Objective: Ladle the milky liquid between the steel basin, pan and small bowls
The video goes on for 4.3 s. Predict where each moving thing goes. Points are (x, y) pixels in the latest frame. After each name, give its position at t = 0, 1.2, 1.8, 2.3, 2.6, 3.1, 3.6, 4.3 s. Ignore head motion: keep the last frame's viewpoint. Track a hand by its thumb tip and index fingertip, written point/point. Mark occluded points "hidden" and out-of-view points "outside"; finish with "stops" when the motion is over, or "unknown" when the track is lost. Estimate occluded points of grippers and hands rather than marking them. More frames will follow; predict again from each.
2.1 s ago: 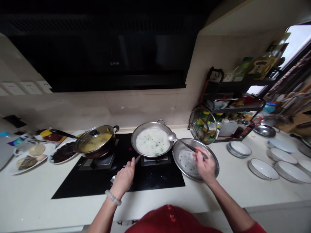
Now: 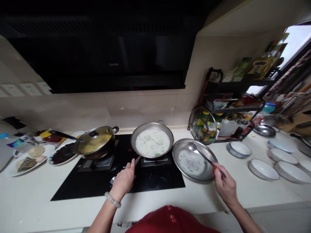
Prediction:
steel ladle with black and orange handle: (205, 157) (177, 147) (199, 148) (202, 163) (195, 146) (172, 145) (179, 146) (203, 164)
right hand: (214, 169)/(211, 164) (187, 144)/(187, 145) (214, 150)/(213, 149) (211, 179)/(205, 173) (209, 153)/(206, 150) (181, 144)/(180, 143) (191, 145)/(191, 144) (210, 176)/(206, 171)

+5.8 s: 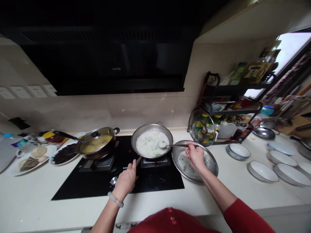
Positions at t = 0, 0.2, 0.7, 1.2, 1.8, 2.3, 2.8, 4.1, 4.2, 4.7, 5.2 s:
steel ladle with black and orange handle: (177, 145) (185, 146) (205, 160) (185, 145) (170, 146) (177, 146) (205, 160) (174, 147) (174, 147) (180, 146) (205, 158)
right hand: (189, 144)/(189, 143) (198, 144)/(199, 144) (214, 170)/(211, 165) (198, 152)/(195, 149) (181, 143)/(181, 144) (190, 144)/(190, 144) (218, 162)/(217, 161) (183, 145)/(183, 145) (184, 145)/(184, 145) (191, 145)/(192, 145) (218, 160)/(218, 159)

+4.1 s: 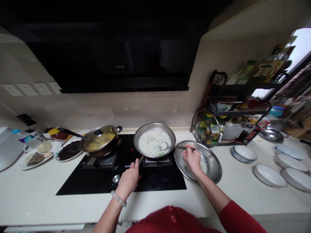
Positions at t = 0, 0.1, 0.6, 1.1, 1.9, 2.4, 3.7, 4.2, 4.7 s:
steel ladle with black and orange handle: (177, 147) (177, 147) (183, 146) (209, 159) (201, 153) (174, 146) (179, 145) (206, 151) (214, 168)
right hand: (186, 146)/(186, 146) (187, 146)/(187, 146) (195, 146)/(195, 146) (223, 162)/(222, 161) (216, 158)/(215, 157) (180, 149)/(178, 147) (189, 144)/(189, 144) (218, 153)/(219, 153) (219, 182)/(214, 176)

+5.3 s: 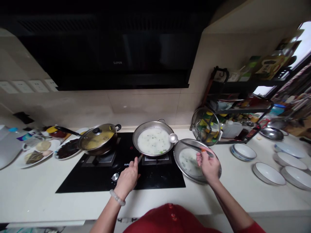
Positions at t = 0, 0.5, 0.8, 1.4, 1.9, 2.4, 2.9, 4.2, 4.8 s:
steel ladle with black and orange handle: (189, 145) (176, 145) (177, 145) (178, 145) (204, 147) (217, 168) (190, 145) (178, 144) (209, 151)
right hand: (202, 150)/(201, 148) (186, 144)/(186, 144) (188, 144)/(188, 144) (189, 143)/(189, 143) (219, 150)/(219, 150) (223, 183)/(218, 176) (205, 148)/(204, 147) (189, 143)/(189, 142) (224, 153)/(223, 153)

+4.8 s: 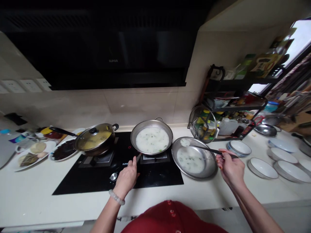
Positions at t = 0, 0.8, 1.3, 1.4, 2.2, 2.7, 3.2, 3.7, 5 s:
steel ladle with black and orange handle: (206, 148) (197, 146) (173, 145) (173, 144) (177, 143) (203, 150) (214, 163) (177, 142) (179, 140)
right hand: (220, 150)/(220, 149) (212, 152)/(211, 150) (182, 143)/(180, 143) (184, 142)/(183, 142) (189, 142)/(189, 142) (218, 151)/(218, 151) (218, 177)/(214, 171) (188, 146)/(186, 144) (190, 140)/(191, 139)

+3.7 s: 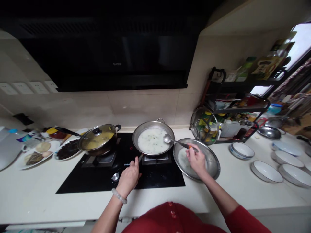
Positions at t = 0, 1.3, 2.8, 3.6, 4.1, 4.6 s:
steel ladle with black and orange handle: (179, 143) (181, 141) (184, 144) (174, 143) (175, 145) (187, 151)
right hand: (190, 147)/(188, 145) (192, 141)/(192, 140) (197, 146)/(195, 145) (184, 143)/(185, 142) (187, 143)/(187, 143) unknown

